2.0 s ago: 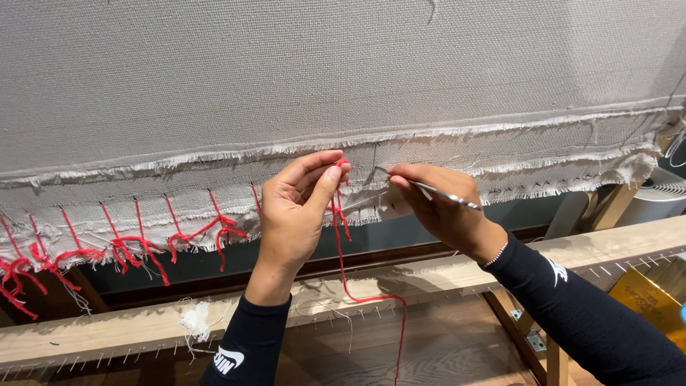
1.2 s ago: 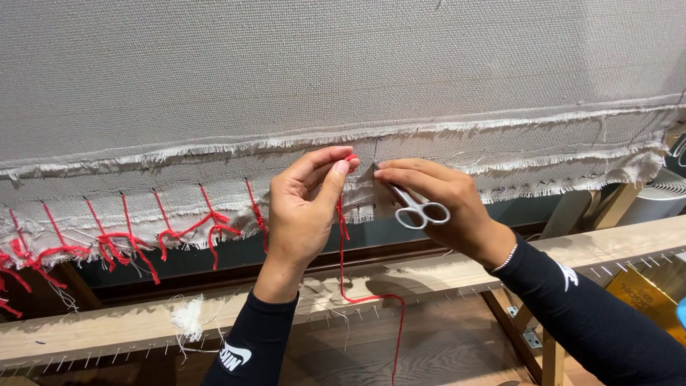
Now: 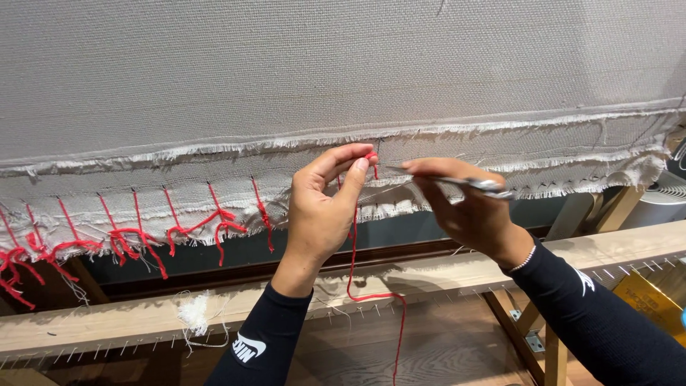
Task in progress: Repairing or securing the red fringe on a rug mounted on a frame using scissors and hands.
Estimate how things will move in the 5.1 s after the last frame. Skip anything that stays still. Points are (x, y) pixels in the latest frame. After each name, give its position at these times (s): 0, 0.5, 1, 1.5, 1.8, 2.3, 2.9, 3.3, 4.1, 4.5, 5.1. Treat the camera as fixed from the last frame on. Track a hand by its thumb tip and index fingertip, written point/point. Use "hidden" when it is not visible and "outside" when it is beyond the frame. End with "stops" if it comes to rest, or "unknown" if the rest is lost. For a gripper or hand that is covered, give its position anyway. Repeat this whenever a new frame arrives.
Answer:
small metal scissors: (450, 180) (454, 160) (452, 155) (452, 154) (453, 156) (460, 159) (443, 170) (411, 263) (401, 260) stops
long red yarn strand: (352, 296) (354, 294) (354, 294) (354, 294) (354, 295) (350, 295) (349, 295) (343, 296) (347, 295) (348, 286) (345, 279)
left hand: (366, 163)/(371, 147) (376, 162)/(380, 146) (372, 159)/(376, 147) (373, 160)/(378, 147) (373, 161)/(376, 148) (372, 167)/(373, 154) (376, 171)/(375, 165) (384, 176)/(379, 168) (378, 179)/(377, 168) (381, 170)/(376, 169) (378, 172)/(374, 161)
right hand: (411, 185)/(406, 171) (425, 172)/(419, 159) (426, 166)/(419, 155) (425, 165)/(420, 153) (424, 166)/(420, 153) (426, 170)/(422, 157) (412, 180)/(408, 161) (422, 263)/(409, 246) (407, 263)/(396, 251) (401, 207)/(393, 213) (404, 214)/(397, 221)

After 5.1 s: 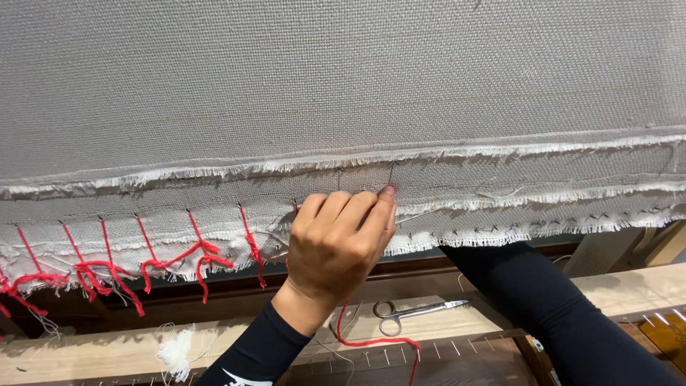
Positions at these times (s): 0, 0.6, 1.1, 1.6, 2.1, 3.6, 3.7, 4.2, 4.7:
small metal scissors: (420, 310) (420, 310) (420, 310) (420, 310) (420, 310) (487, 306) (488, 303) (504, 323) (511, 326)
long red yarn strand: (347, 341) (354, 349) (403, 326) (407, 340) (416, 354) (417, 362) stops
left hand: (394, 205)/(390, 192) (388, 223)/(396, 195) (387, 248)/(383, 232) (385, 267)/(379, 254) (391, 272)/(395, 265) (398, 290)/(396, 265) stops
right hand: (417, 230)/(408, 237) (429, 262)/(421, 269) (397, 234)/(390, 245) (399, 250)/(394, 264) (404, 315)/(419, 323) (470, 284)/(457, 273) (473, 282)/(462, 264) (515, 304)/(499, 288) (513, 302)/(526, 324)

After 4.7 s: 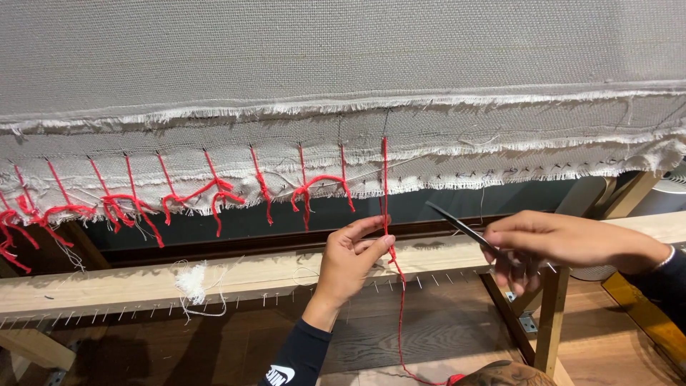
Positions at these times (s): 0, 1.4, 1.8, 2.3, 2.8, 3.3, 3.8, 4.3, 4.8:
small metal scissors: (477, 237) (455, 228) (460, 236) stops
long red yarn strand: (403, 292) (405, 302) (405, 304) (408, 301) (546, 254) (547, 261) (535, 249) stops
short red yarn piece: hidden (392, 181) (391, 181) (392, 182) (395, 186) (393, 184) (397, 177) (400, 167) (398, 157)
left hand: (389, 240)/(387, 218) (393, 237)/(388, 211) (389, 234)/(385, 210) (386, 231)/(381, 209) (382, 224)/(377, 210) (377, 229)/(382, 214) (383, 223)/(385, 214) stops
right hand: (488, 242)/(500, 262) (487, 247)/(473, 236) (482, 244)/(473, 229) (408, 270)/(419, 279) (537, 216)/(538, 231) (518, 222)/(530, 220) (400, 202)/(416, 188) (400, 177)/(411, 160) (399, 165)/(402, 152)

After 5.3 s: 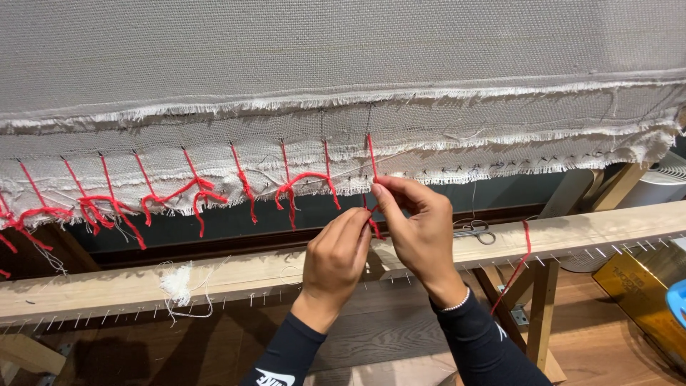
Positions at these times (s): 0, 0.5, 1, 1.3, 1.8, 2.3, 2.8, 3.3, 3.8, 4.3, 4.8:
short red yarn piece: (374, 174) (372, 180) (377, 185) (370, 181) (363, 179) (361, 183) (356, 184) (358, 182) (361, 184) (368, 183) (374, 186)
left hand: (368, 226)/(365, 212) (368, 224)/(370, 209) (376, 180)/(372, 173) (364, 171)/(364, 167) (352, 161)/(352, 158) (337, 171)/(337, 169) (326, 181)/(326, 180) (324, 175)/(324, 178) (326, 178)/(324, 178) (329, 189)/(326, 187) (348, 225)/(345, 213)
right hand: (377, 191)/(375, 179) (375, 198)/(373, 185) (374, 199)/(371, 186) (370, 200)/(368, 187) (365, 204)/(364, 190) (363, 207)/(363, 189) (359, 208)/(361, 190) (365, 209)/(359, 186) (375, 211)/(353, 188) (380, 214)/(357, 187) (385, 220)/(362, 190)

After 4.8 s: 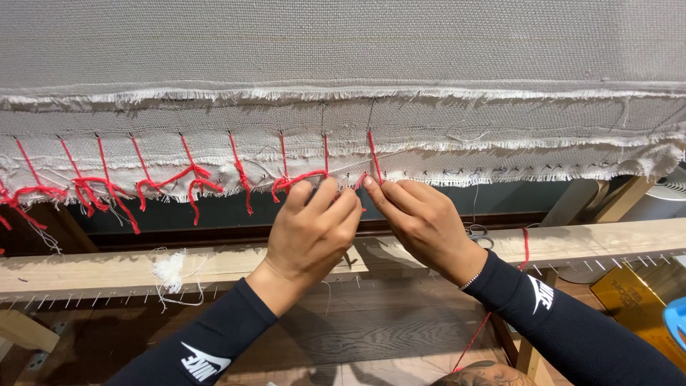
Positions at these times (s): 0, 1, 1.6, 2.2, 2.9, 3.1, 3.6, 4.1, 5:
short red yarn piece: (378, 174) (397, 169) (374, 171) (357, 170) (332, 156) (327, 158) (322, 156) (324, 152) (339, 151)
left hand: (350, 212)/(348, 200) (398, 192)/(398, 192) (355, 151)/(353, 150) (340, 147)/(341, 148) (314, 131)/(314, 133) (310, 131)/(312, 133) (304, 132)/(306, 132) (298, 143)/(301, 139) (301, 190)/(303, 184)
right hand: (388, 209)/(366, 177) (409, 195)/(409, 174) (381, 197)/(376, 184) (368, 221)/(361, 192) (316, 200)/(311, 181) (311, 195)/(309, 179) (313, 184)/(310, 171) (344, 146)/(329, 146) (353, 152)/(338, 150)

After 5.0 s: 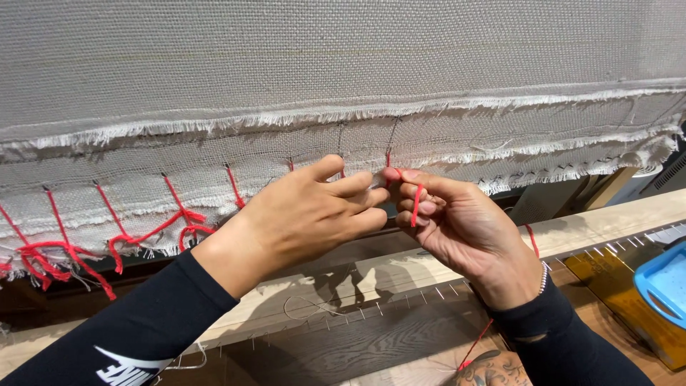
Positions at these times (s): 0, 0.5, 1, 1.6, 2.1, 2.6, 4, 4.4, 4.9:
short red yarn piece: (397, 175) (387, 190) (384, 193) (382, 197) (383, 199) (387, 199) (379, 200) (377, 199) (380, 205)
left hand: (357, 224)/(360, 216) (355, 226)/(362, 213) (358, 230)/(362, 218) (344, 221)/(358, 213) (350, 228)/(357, 217) (356, 236)/(364, 218) (344, 219)/(340, 201) (350, 256)/(345, 239) (358, 252)/(374, 228)
right hand: (411, 173)/(390, 172) (419, 210)/(404, 190) (415, 238)/(396, 205) (387, 245)/(380, 214) (413, 238)/(396, 205) (437, 223)/(397, 194) (387, 246)/(375, 211) (376, 240)/(368, 205) (383, 239)/(371, 206)

